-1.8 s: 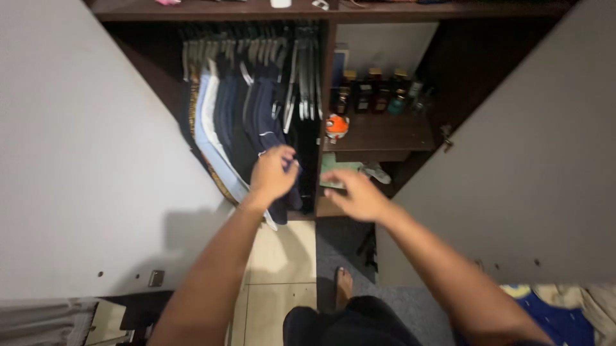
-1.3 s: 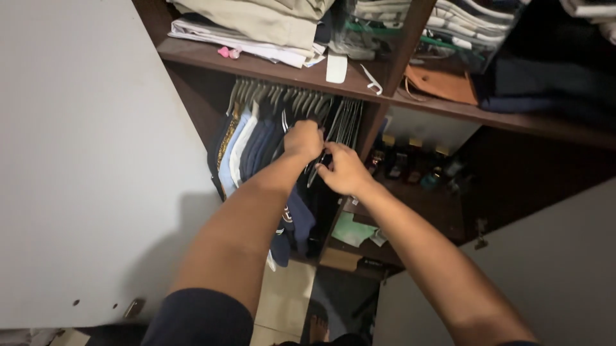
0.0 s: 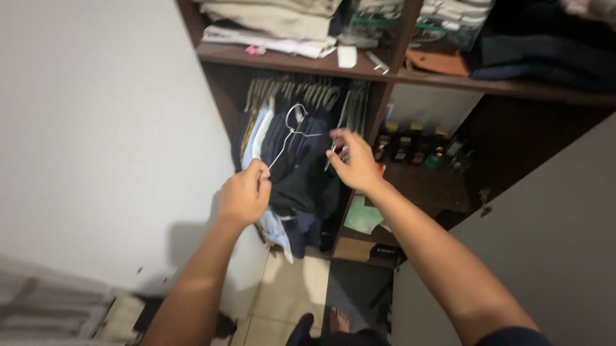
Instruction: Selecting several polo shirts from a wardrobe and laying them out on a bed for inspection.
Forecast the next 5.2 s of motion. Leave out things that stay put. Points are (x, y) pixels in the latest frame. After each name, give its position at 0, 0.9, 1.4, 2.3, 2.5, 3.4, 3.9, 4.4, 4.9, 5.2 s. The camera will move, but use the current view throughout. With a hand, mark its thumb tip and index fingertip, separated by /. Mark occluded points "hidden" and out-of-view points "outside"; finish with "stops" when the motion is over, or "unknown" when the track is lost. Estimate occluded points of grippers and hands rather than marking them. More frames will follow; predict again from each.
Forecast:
black sleeveless top: (303, 183) outside outside outside outside outside outside outside outside outside
thin wire hanger: (292, 139) (488, 334) outside hidden hidden hidden hidden hidden hidden hidden
left hand: (265, 175)/(265, 170) outside outside outside outside outside unknown
right hand: (329, 153)/(332, 135) outside unknown

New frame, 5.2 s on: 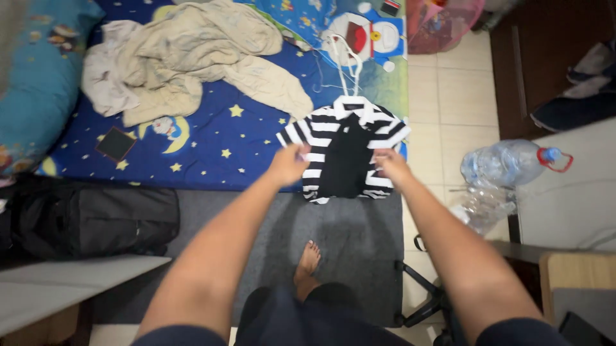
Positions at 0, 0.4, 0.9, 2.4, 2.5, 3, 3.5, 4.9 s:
left hand: (307, 159)/(303, 150) (180, 268)/(178, 262) outside outside outside unknown
right hand: (374, 159)/(373, 150) (249, 210)/(245, 207) outside outside outside outside outside outside

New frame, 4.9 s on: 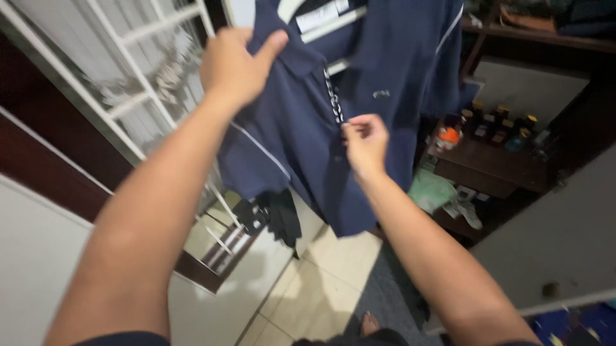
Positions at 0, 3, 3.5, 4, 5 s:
navy zip polo with white piping: (337, 125) hidden hidden (193, 64) (200, 93)
white plastic hanger: (322, 24) hidden hidden outside outside

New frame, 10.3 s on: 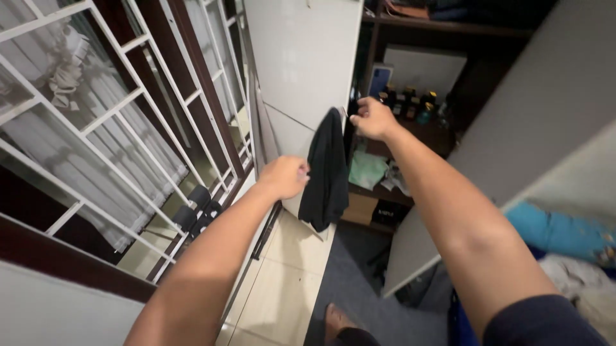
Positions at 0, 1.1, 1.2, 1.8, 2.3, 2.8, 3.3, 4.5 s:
navy polo with red logo: hidden (320, 51) (320, 51) (325, 80) (321, 57) (309, 72) (263, 127) (210, 191)
white plastic hanger: hidden hidden hidden hidden (332, 18) (299, 56) (256, 96) (197, 149)
white left wardrobe door: (303, 82) (219, 24) (217, 13) (189, 132) stops
left hand: (305, 177)/(305, 170) (193, 34)/(168, 6) (211, 37)/(178, 8) (332, 58)/(327, 53) (320, 37)/(316, 40) (278, 71)/(275, 77) (225, 115)/(227, 121) (144, 199)/(149, 212)
right hand: (353, 120)/(361, 103) (268, 62)/(272, 62) (295, 54)/(297, 55) (336, 53)/(336, 51) (336, 59)/(338, 54) (306, 96)/(313, 90) (278, 133)/(279, 128) (224, 201)/(226, 197)

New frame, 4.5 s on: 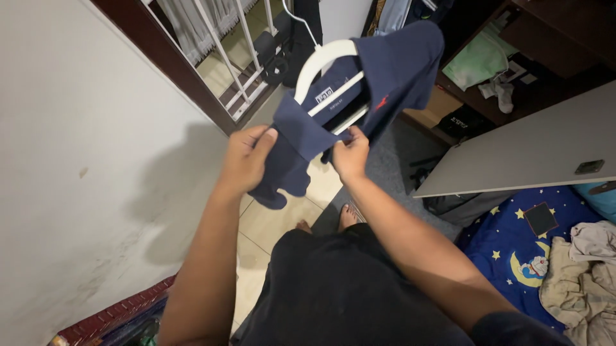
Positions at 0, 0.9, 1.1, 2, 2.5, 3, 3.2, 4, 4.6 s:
navy polo with red logo: (332, 130) (325, 160) (330, 163) (362, 175) (367, 166) (382, 147) (403, 160) outside outside
white plastic hanger: (329, 72) (364, 121) (363, 140) (392, 144) (391, 136) (387, 160) hidden hidden hidden
left hand: (274, 133)/(276, 147) (297, 152)/(288, 150) (318, 166)/(294, 158) (307, 165)/(308, 151) (317, 178)/(317, 164) (357, 136)/(352, 126) (412, 162)/(406, 145) outside outside
right hand: (333, 136)/(335, 130) (355, 124)/(345, 124) (359, 139)/(348, 138) (390, 133)/(387, 139) (386, 132)/(393, 133) (363, 164)/(363, 158) (382, 168)/(379, 165) outside outside

